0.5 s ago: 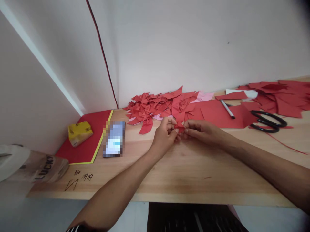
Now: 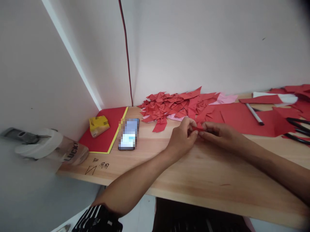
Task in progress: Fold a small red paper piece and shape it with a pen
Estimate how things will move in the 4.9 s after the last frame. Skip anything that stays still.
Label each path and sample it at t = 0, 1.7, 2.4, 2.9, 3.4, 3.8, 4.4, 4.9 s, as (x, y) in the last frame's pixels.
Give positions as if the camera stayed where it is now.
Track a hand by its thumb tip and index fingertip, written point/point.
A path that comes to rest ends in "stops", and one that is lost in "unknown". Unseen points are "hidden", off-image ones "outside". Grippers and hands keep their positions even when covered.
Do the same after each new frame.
small folded red paper piece: (198, 129) (199, 130) (199, 129) (198, 124) (199, 130) (204, 130) (208, 128) (206, 123)
left hand: (196, 133)/(195, 128) (195, 133)/(196, 128) (196, 132)/(195, 126) (189, 130)/(192, 124) (195, 128)/(197, 123) (197, 132)/(206, 123) (200, 131)/(205, 131) (200, 127)/(193, 116)

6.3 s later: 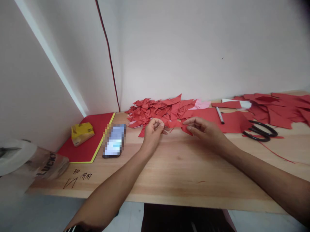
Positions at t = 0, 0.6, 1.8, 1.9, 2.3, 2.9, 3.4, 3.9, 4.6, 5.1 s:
small folded red paper piece: (177, 126) (182, 132) (182, 133) (182, 133) (182, 133) (180, 134) (180, 134) (181, 134) (183, 127) (179, 130)
left hand: (166, 123)/(163, 125) (176, 133)/(180, 128) (178, 132)/(180, 133) (178, 132)/(180, 132) (178, 133)/(182, 132) (180, 133)/(181, 134) (178, 131)/(179, 133) (179, 132)/(180, 134) (179, 129)/(181, 134) (180, 127)/(185, 137)
right hand: (186, 127)/(184, 125) (183, 131)/(179, 128) (183, 131)/(181, 131) (184, 131)/(181, 131) (185, 131)/(184, 134) (184, 132)/(184, 135) (184, 130)/(184, 132) (184, 130)/(184, 134) (190, 127)/(187, 129) (186, 132)/(182, 134)

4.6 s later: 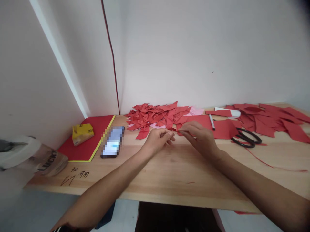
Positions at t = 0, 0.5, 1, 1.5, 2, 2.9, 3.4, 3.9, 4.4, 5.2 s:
small folded red paper piece: (176, 131) (173, 133) (171, 135) (172, 134) stops
left hand: (173, 133)/(175, 137) (174, 131)/(178, 140) (172, 132)/(172, 139) (172, 131)/(173, 141) (173, 134)/(175, 140) (174, 137)/(171, 132) (174, 135)/(173, 130) (174, 136)/(176, 135) (174, 136)/(175, 137) (174, 135)/(172, 136)
right hand: (182, 132)/(180, 133) (179, 135)/(175, 138) (177, 138)/(173, 139) (176, 136)/(177, 138) (176, 134)/(179, 136) (178, 132)/(180, 132) (178, 131)/(178, 132) (177, 133)/(177, 133) (177, 133)/(179, 135) (175, 133)/(180, 134)

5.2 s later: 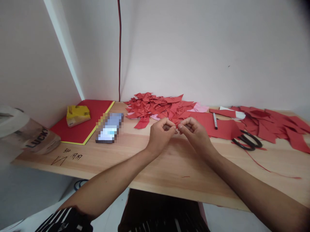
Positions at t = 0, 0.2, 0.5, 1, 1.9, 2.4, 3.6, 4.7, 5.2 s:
left hand: (176, 128)/(173, 128) (176, 127)/(168, 123) (174, 128)/(168, 122) (177, 128)/(169, 122) (177, 128)/(174, 131) (177, 131)/(172, 136) (175, 130)/(176, 134) (176, 130)/(176, 136) (177, 133)/(175, 137)
right hand: (178, 125)/(182, 127) (178, 125)/(182, 126) (177, 125)/(179, 128) (178, 126)/(178, 132) (178, 127)/(181, 132) (177, 128)/(182, 133) (179, 129)/(179, 130) (178, 127)/(180, 126) (177, 128)/(183, 137)

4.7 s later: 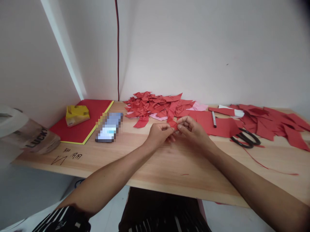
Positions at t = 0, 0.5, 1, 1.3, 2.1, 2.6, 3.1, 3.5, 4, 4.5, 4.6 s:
right hand: (177, 125)/(178, 124) (176, 127)/(182, 136) (174, 128)/(179, 138) (176, 127)/(180, 138) (176, 126)/(182, 136) (175, 127)/(181, 134) (176, 129)/(181, 133) (175, 128)/(181, 133) (176, 131)/(180, 134) (176, 128)/(180, 127) (177, 127)/(182, 125)

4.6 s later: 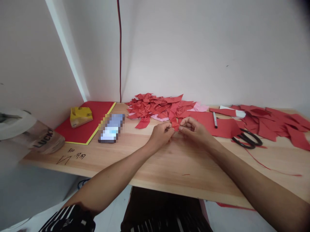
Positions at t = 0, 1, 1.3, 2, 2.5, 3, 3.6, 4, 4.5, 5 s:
right hand: (178, 127)/(183, 126) (179, 128)/(180, 128) (179, 129)/(179, 128) (180, 128)/(175, 128) (179, 129)/(175, 129) (179, 129)/(175, 129) (176, 128)/(180, 131) (178, 130)/(180, 131) stops

